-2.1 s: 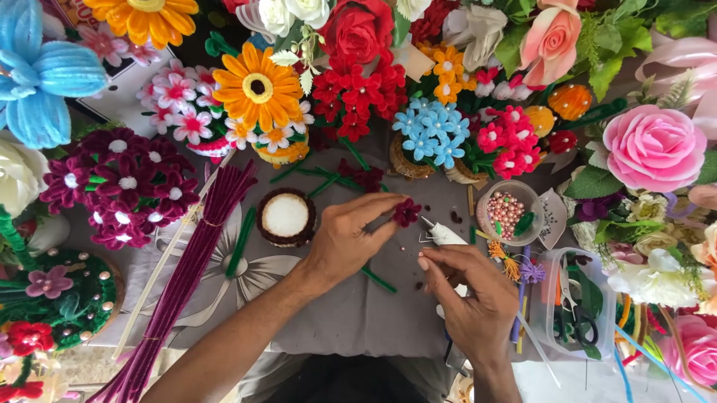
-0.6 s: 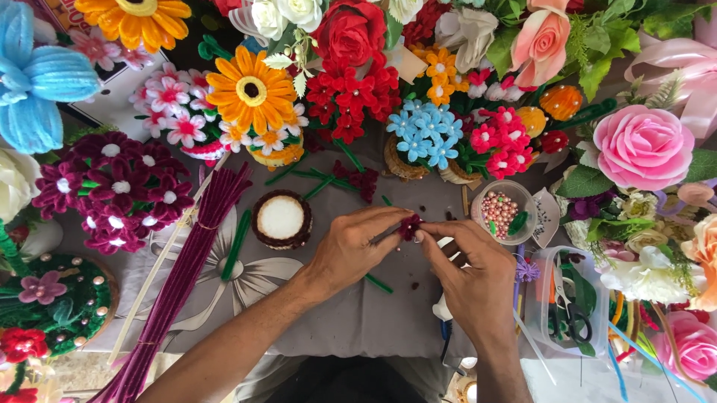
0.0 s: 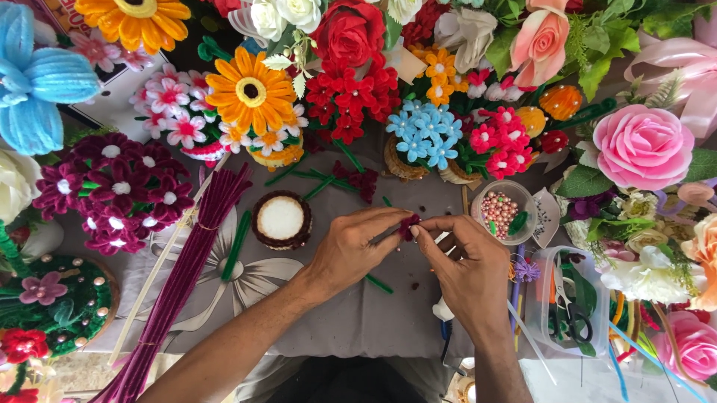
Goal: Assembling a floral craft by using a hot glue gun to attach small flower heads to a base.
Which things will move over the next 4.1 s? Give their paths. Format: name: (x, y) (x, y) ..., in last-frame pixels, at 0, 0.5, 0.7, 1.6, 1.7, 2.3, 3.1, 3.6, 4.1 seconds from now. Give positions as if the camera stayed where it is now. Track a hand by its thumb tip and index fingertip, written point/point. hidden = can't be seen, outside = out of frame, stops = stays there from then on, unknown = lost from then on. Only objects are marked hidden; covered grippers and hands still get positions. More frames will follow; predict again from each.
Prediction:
white hot glue gun: (444, 307) (444, 307) (444, 307) (444, 307) (444, 307) (444, 307) (444, 307) (444, 307) (460, 262)
maroon flower with green stem: (408, 227) (408, 227) (409, 226) (407, 227) (407, 226) (372, 186) (368, 187) stops
maroon flower with green stem: (373, 280) (373, 280) (373, 280) (373, 280) (373, 280) (373, 280) (405, 238) (425, 250) (412, 221)
left hand: (405, 235)/(411, 214) (404, 234)/(410, 214) (403, 234)/(409, 213) (403, 235)/(410, 215) (405, 235)/(410, 215) (361, 198)/(366, 176) (379, 193)/(370, 196) (421, 261)/(427, 251) (412, 235)/(413, 229)
right hand: (419, 233)/(419, 230) (418, 231)/(418, 232) (423, 232)/(425, 230) (416, 232)/(419, 231) (417, 231)/(419, 232) (415, 259)/(415, 251) (410, 269)/(410, 272) (417, 272)/(416, 269) (450, 286)/(454, 313)

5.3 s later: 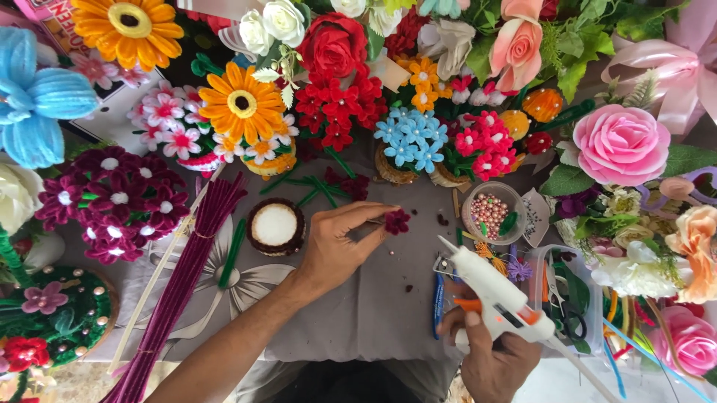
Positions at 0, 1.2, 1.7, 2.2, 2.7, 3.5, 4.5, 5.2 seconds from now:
white hot glue gun: (495, 297) (442, 273) (442, 274) (444, 275) (442, 275) (451, 279) (514, 292) (546, 308)
right hand: (474, 308)/(472, 284) (433, 289)/(450, 273) (433, 290)/(447, 275) (433, 291)/(449, 276) (432, 289)/(444, 281) (440, 299)/(458, 286) (529, 311)/(512, 272) (514, 376)/(505, 313)

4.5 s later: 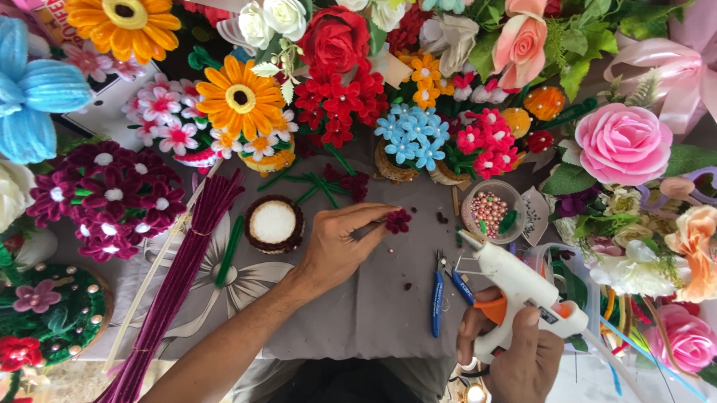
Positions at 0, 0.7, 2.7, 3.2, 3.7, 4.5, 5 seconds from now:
white hot glue gun: (521, 293) (546, 310) hidden hidden hidden hidden hidden
left hand: (389, 225)/(395, 208) (391, 224)/(397, 207) (399, 225)/(410, 217) (399, 222)/(409, 212) (400, 226)/(404, 210) (392, 225)/(397, 209) (389, 222)/(395, 208)
right hand: (531, 311)/(513, 271) (515, 376)/(506, 312) unknown

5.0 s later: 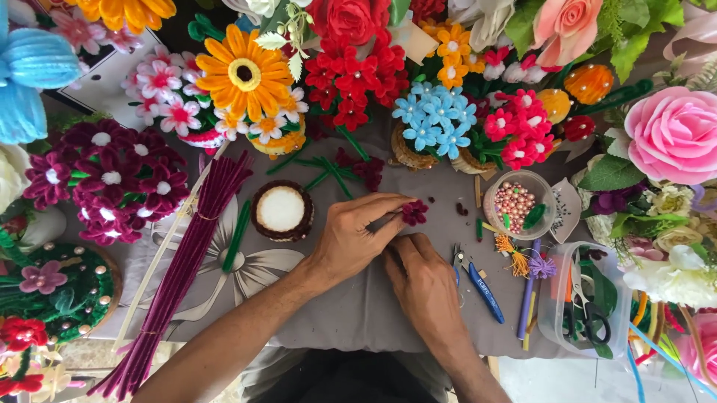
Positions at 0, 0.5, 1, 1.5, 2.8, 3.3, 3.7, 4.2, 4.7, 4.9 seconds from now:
maroon flower with green stem: (413, 213) (419, 219) (419, 224) (421, 227) (423, 233) (424, 233) (422, 235) (419, 228) (403, 202) (384, 189)
small pearl bead: hidden (429, 237) (420, 224) (420, 228) hidden (423, 234) (422, 231) (420, 228) (403, 202) (387, 189)
left hand: (405, 214)/(413, 200) (412, 223)/(419, 206) (411, 227)/(420, 209) (416, 232)/(424, 214) (418, 239)/(425, 223) (414, 229)/(428, 220) (412, 232)/(427, 221) (410, 231)/(421, 214) (400, 214)/(403, 206) (393, 208)/(396, 200)
right hand: (389, 254)/(392, 246) (427, 246)/(435, 235) (419, 235)/(429, 220) (431, 238)/(449, 213) (426, 236)/(425, 229) (440, 233)/(436, 221) (435, 229)/(430, 223) (427, 272)/(425, 271) unknown

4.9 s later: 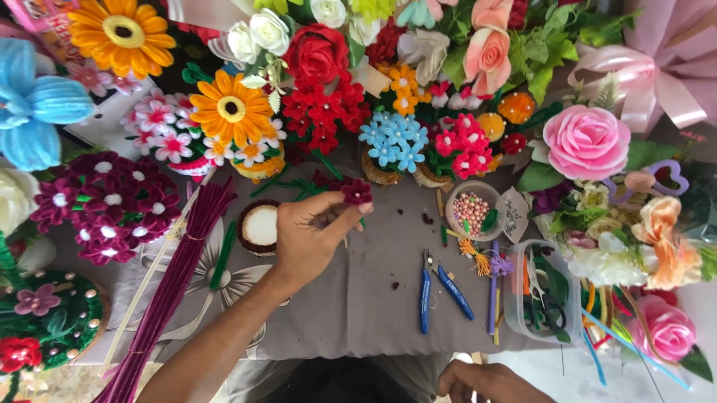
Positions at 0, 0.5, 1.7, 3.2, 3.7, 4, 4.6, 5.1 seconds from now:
small brown pot with white foam: (261, 227) (261, 227) (269, 226) (341, 268) stops
maroon flower with green stem: (346, 193) (346, 193) (346, 193) hidden (359, 178) (355, 205) (321, 193) (298, 171)
maroon flower with green stem: (356, 194) (305, 254) (363, 230) (369, 224) (368, 226) (369, 223) hidden hidden
left hand: (364, 209)/(367, 203) (333, 252)/(337, 265) (297, 254)/(248, 194) (320, 192)/(330, 202) (318, 192)/(339, 179) (343, 214)/(345, 194) (328, 208)/(331, 195) (316, 185)/(317, 185)
right hand: (447, 376)/(445, 395) (340, 273)/(336, 259) (382, 257)/(384, 253) (386, 256)/(389, 252) (386, 257)/(389, 253) (390, 256)/(397, 246) (346, 250)/(345, 215) (292, 222)/(290, 214)

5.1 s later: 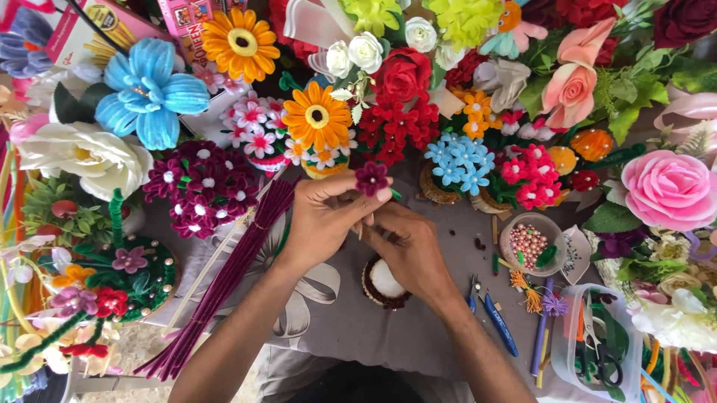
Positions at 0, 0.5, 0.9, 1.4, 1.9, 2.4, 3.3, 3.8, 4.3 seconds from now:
small brown pot with white foam: (385, 281) (385, 281) (385, 281) (385, 281) (390, 280) (395, 225) (388, 232) stops
maroon flower with green stem: (373, 180) (306, 158) (302, 170) (410, 236) (454, 231) (444, 202) (426, 191) (413, 201) (407, 206)
left hand: (386, 195)/(386, 195) (339, 180)/(339, 169) (317, 205)/(320, 188) (410, 258)/(410, 244) (379, 309)/(399, 252) (398, 256)/(396, 196) (386, 275)/(384, 195) (372, 230)/(376, 200) (393, 223)/(401, 214)
right hand: (353, 226)/(352, 219) (347, 205)/(339, 203) (373, 196)/(373, 175) (406, 268)/(401, 266) (426, 264)/(426, 264) (418, 226)/(423, 218) (408, 219)/(409, 212) (399, 224)/(402, 219) (398, 226)/(398, 220)

